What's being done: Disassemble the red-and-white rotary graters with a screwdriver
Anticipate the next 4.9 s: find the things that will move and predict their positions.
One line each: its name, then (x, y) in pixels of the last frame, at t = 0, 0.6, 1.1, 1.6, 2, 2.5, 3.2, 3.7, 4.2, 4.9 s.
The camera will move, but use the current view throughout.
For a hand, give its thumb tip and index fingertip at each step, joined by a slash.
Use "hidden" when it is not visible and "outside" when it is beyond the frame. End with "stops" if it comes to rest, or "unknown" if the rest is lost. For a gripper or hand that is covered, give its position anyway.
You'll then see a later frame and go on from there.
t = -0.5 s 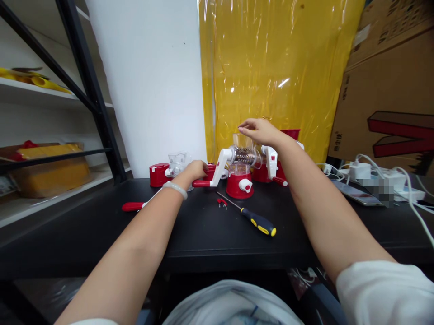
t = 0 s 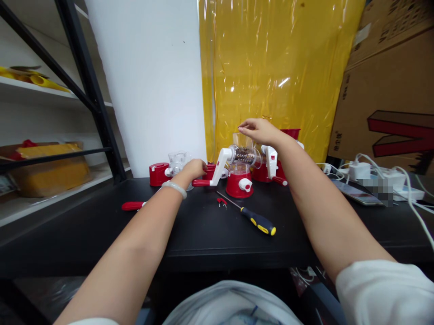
white crank handle with red grip: (216, 176) (216, 176) (216, 176) (216, 175) (214, 179) (212, 175) (213, 178) (214, 179) (206, 185) (193, 195)
clear plastic grater housing: (242, 151) (242, 150) (242, 151) (241, 151) (242, 150) (244, 150) (244, 152) (244, 151) (255, 148) (246, 151)
left hand: (204, 174)/(207, 171) (202, 173)/(207, 171) (204, 174)/(206, 170) (221, 144)/(220, 145) (224, 151)/(223, 153) (230, 147)/(227, 154) stops
right hand: (239, 130)/(238, 130) (239, 131)/(238, 131) (239, 131)/(239, 131) (249, 127)/(256, 139) (249, 150)/(255, 158) (244, 162)/(243, 157) (244, 161)/(243, 157) (244, 162)/(244, 158) (249, 159)/(249, 154) (247, 161)/(246, 158)

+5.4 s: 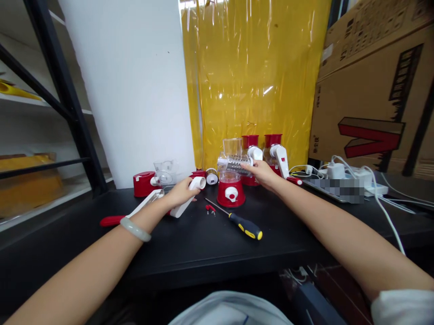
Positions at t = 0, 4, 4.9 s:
left hand: (201, 192)/(200, 184) (208, 162)/(205, 151) (220, 189)/(220, 163)
right hand: (240, 163)/(239, 166) (250, 153)/(245, 164) (248, 155)/(248, 165)

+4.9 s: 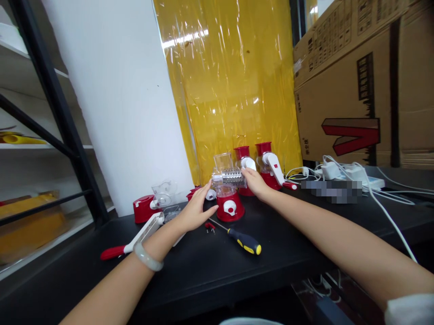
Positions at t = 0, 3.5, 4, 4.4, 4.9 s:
metal grater drum: (231, 177) (218, 191) (220, 189) hidden hidden
red grater base with white knob: (229, 208) (182, 200) (207, 198) (225, 208) (227, 209)
clear plastic grater housing: (225, 172) (163, 167) (198, 164) (220, 174) (223, 179)
left hand: (217, 206)/(214, 180) (176, 184)/(166, 177) (208, 180)/(198, 172) (229, 189)/(218, 179) (226, 206)/(219, 191)
right hand: (240, 168)/(242, 177) (224, 200)/(219, 188) (207, 134)/(207, 130) (205, 157)/(210, 146) (209, 160)/(215, 153)

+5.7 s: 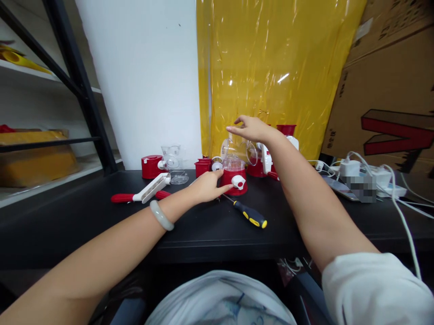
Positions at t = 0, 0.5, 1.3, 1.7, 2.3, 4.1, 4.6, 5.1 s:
red grater base with white knob: (234, 182) (235, 182) (235, 182) (235, 182) (235, 182) (125, 166) (131, 176) (130, 177)
clear plastic grater housing: (236, 152) (237, 151) (235, 150) (236, 148) (237, 148) (243, 166) (240, 171) (240, 172)
left hand: (234, 185)/(229, 179) (235, 186)/(228, 179) (234, 186)/(229, 177) (234, 185)/(228, 175) (232, 184)/(226, 174) (135, 156)/(109, 147) (146, 164)/(120, 154) (146, 166)/(120, 157)
right hand: (226, 129)/(234, 124) (228, 132)/(233, 127) (234, 132)/(231, 127) (236, 133)/(232, 128) (242, 133)/(235, 125) (245, 153)/(235, 144) (242, 159)/(235, 150) (242, 159)/(235, 150)

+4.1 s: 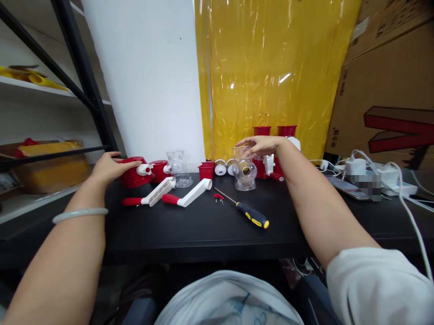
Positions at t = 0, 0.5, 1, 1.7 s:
red grater base with white knob: (134, 172) (140, 182) (139, 183) (138, 186)
left hand: (142, 163)/(119, 156) (153, 170)/(129, 161) (153, 172)/(129, 164) (150, 170)/(134, 167)

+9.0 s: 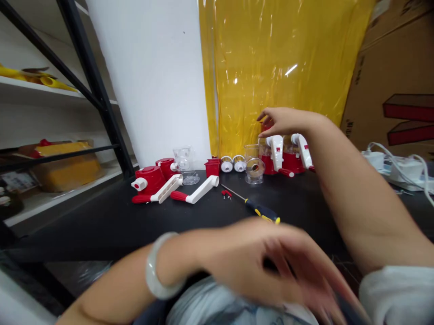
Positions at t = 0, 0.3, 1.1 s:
black and yellow screwdriver: (257, 209) (257, 209) (260, 191)
left hand: (300, 249)/(310, 242) (216, 170)/(215, 169) (213, 180)/(208, 174)
right hand: (257, 138)/(254, 126) (242, 178)/(243, 179) (260, 197)/(267, 196)

